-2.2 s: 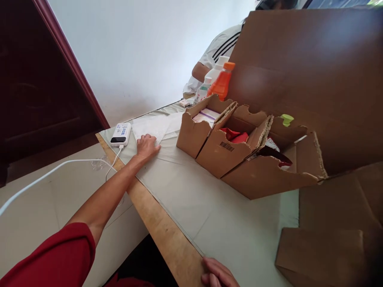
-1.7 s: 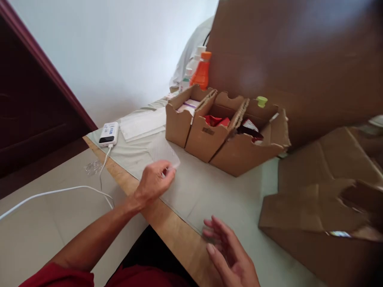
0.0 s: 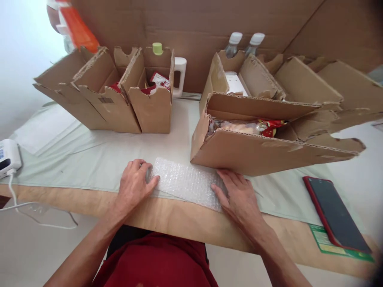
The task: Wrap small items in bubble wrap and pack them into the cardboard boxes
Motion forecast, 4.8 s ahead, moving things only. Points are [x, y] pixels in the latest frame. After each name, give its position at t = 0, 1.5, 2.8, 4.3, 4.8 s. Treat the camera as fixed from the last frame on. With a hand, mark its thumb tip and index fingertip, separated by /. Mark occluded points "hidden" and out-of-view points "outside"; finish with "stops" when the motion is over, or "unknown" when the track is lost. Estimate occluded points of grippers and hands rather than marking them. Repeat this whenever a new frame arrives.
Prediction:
bubble wrap sheet: [186, 183] [152, 172] [146, 176] [196, 214] [254, 176]
cardboard box with rice cracker bag: [263, 140] [263, 140] [263, 140] [263, 140] [258, 147]
left hand: [154, 173]/[152, 167] [155, 186]/[158, 169] [153, 178]/[158, 170] [186, 216]/[191, 180] [223, 159]/[238, 161]
right hand: [216, 182]/[215, 175] [181, 198]/[171, 188] [175, 188]/[169, 180] [199, 209]/[197, 209] unknown

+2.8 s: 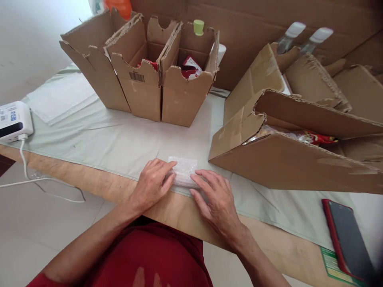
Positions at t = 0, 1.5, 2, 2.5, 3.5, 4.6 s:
bubble wrap sheet: [183, 173] [216, 219] [272, 196] [321, 175] [267, 179] [266, 193]
cardboard box with rice cracker bag: [290, 145] [290, 145] [303, 162] [310, 160] [219, 157] [244, 166]
left hand: [172, 172]/[177, 165] [207, 220]/[223, 185] [272, 171]/[293, 177] [273, 168]/[300, 175] [189, 172]/[175, 150] [192, 174]/[176, 143]
right hand: [195, 187]/[189, 178] [224, 217]/[224, 216] unknown

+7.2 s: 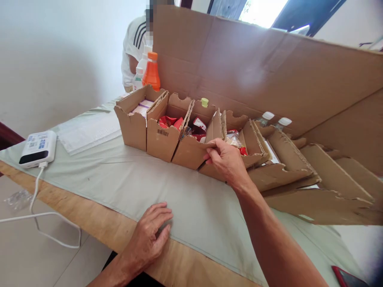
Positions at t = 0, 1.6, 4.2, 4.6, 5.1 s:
bubble wrap sheet: hidden hidden [93, 162] [120, 205] [219, 262]
cardboard box with dark red and white pouch: [196, 137] [247, 194] stops
left hand: [165, 223]/[175, 217] [194, 212]/[192, 188] [95, 196]/[102, 200] [80, 270]/[97, 277] [134, 222]/[144, 232]
right hand: [208, 149]/[203, 149] [249, 230]/[247, 226] [168, 228]/[165, 210] [133, 174]/[140, 165] outside/[242, 286]

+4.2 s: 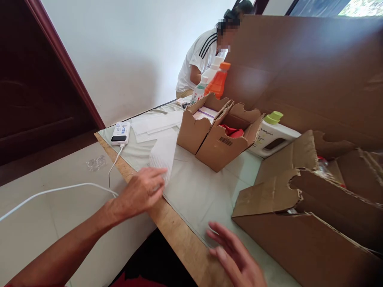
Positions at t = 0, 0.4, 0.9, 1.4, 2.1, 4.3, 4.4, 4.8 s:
bubble wrap sheet: [163, 155] [176, 200] outside outside outside hidden hidden [233, 224]
cardboard box with dark red and white pouch: [308, 223] [308, 223] [308, 223] [308, 223] outside [375, 260] stops
left hand: [160, 184]/[164, 190] [146, 240]/[158, 254] [194, 222]/[205, 236] [228, 240]/[240, 226] [261, 236]/[265, 215] [196, 223]/[223, 229] [181, 247]/[213, 248] [206, 235]/[214, 223]
right hand: [222, 244]/[215, 224] [190, 176]/[193, 169] outside outside outside unknown

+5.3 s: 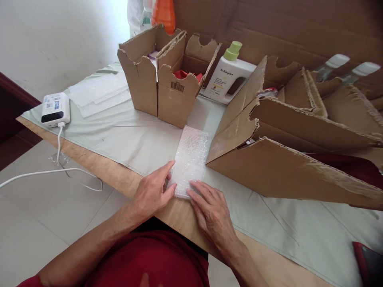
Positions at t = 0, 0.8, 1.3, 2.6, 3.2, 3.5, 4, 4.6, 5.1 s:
bubble wrap sheet: [190, 162] [186, 164] [189, 170] [187, 190] [226, 240] [242, 206] [263, 164] [290, 171] [232, 184]
cardboard box with dark red and white pouch: [296, 157] [296, 157] [296, 157] [296, 157] [296, 157] [294, 168] [302, 167] [294, 161] [226, 166]
left hand: [171, 183]/[175, 163] [174, 187]/[178, 176] [176, 172]/[180, 164] [186, 196]/[191, 185] [250, 168]/[291, 148] [243, 165]/[265, 171] [239, 167]/[260, 175] [234, 167]/[233, 130] [189, 175]/[181, 158]
right hand: [197, 198]/[186, 191] [194, 192]/[187, 186] [197, 193]/[193, 179] [199, 204]/[196, 189] [244, 242]/[239, 232] unknown

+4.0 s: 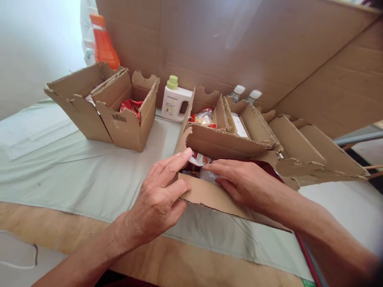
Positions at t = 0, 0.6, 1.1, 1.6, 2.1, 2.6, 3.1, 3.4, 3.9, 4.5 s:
bubble wrap sheet: [208, 173] [226, 175] [180, 202] [196, 203] [158, 172] [153, 161] [157, 156] [161, 145] [176, 114] [177, 110]
cardboard box with dark red and white pouch: [230, 171] [227, 167] [174, 186] [196, 188] [144, 167] [140, 164] [142, 161] [153, 148] [168, 122] [168, 119]
left hand: [175, 187]/[190, 193] [179, 185]/[172, 151] [135, 206]/[129, 187] [141, 225]/[131, 187] [119, 250]/[90, 218] [128, 252]/[105, 218] [137, 251]/[122, 215] [151, 236]/[145, 199] [166, 176]/[165, 148] [165, 171]/[168, 146]
right hand: [222, 176]/[202, 172] [276, 207]/[281, 185] [209, 220]/[206, 207] [219, 221]/[217, 212] [175, 169]/[181, 145] [168, 158]/[174, 133] [171, 155]/[174, 131] unknown

